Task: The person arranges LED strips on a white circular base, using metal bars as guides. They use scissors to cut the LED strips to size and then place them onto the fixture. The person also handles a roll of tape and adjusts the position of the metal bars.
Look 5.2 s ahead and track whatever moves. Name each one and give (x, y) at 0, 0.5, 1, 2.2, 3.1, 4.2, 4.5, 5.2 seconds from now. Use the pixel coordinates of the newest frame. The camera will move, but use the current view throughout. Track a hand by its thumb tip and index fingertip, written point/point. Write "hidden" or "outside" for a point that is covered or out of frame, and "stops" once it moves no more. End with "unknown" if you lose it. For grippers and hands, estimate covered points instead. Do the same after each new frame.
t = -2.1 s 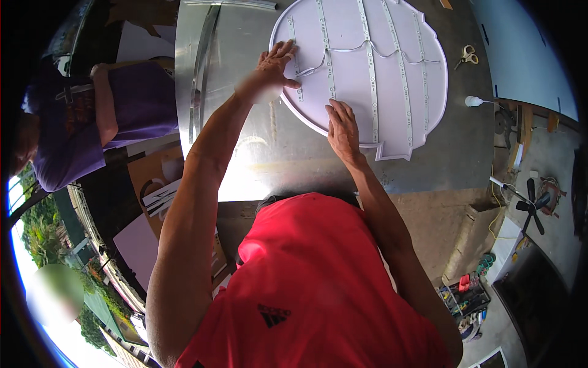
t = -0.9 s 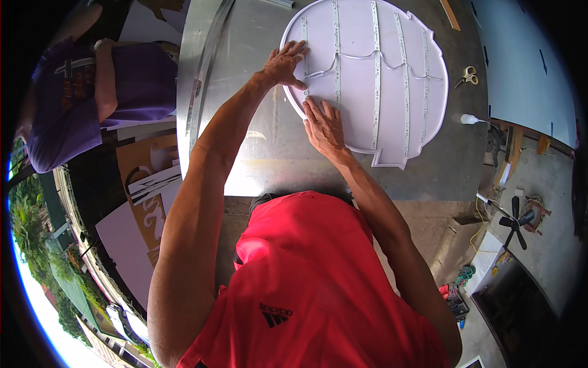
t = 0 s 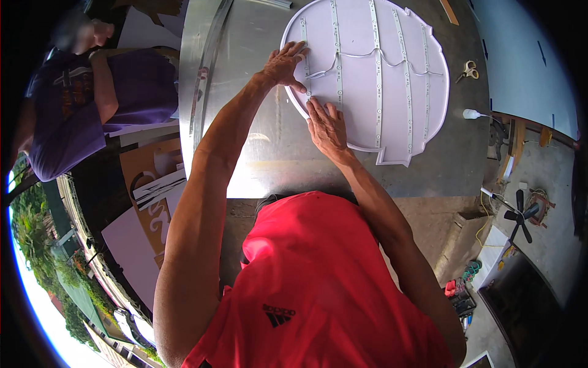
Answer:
right hand: (310, 122)/(311, 103) (312, 122)/(312, 103) (312, 122)/(311, 104) (423, 103)/(428, 93) (426, 97)/(424, 87) (426, 100)/(426, 89) (426, 99)/(426, 90) (421, 102)/(424, 95)

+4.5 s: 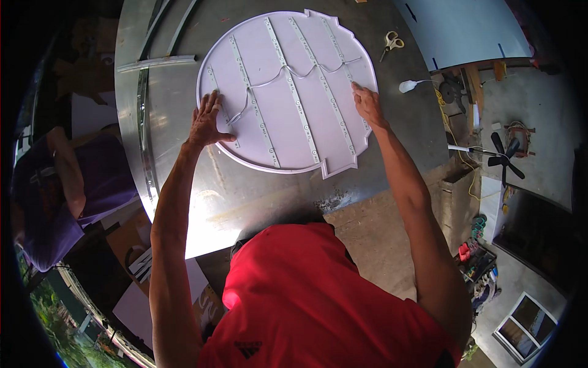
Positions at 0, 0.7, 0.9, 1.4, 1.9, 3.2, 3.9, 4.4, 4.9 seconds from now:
right hand: (355, 91)/(352, 83) (354, 96)/(355, 87) (352, 95)/(350, 85) (360, 97)/(362, 89) (355, 99)/(361, 102) stops

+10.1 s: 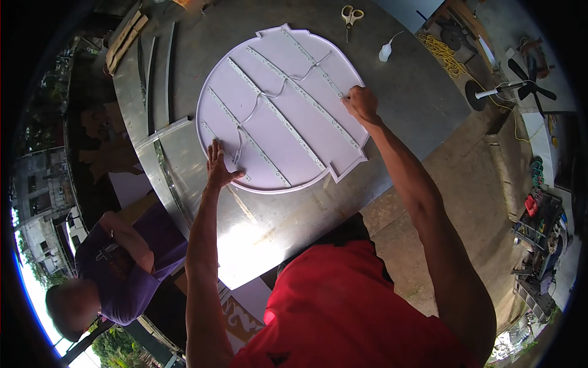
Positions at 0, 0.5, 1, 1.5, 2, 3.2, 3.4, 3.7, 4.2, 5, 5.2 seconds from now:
right hand: (343, 100)/(351, 98) (340, 99)/(344, 94) (340, 98)/(340, 89) (341, 97)/(336, 88) (343, 97)/(339, 90) (342, 99)/(341, 92) (341, 99)/(340, 91) (341, 99)/(340, 90) (344, 96)/(340, 89) (353, 108)/(355, 103) (354, 109)/(355, 102)

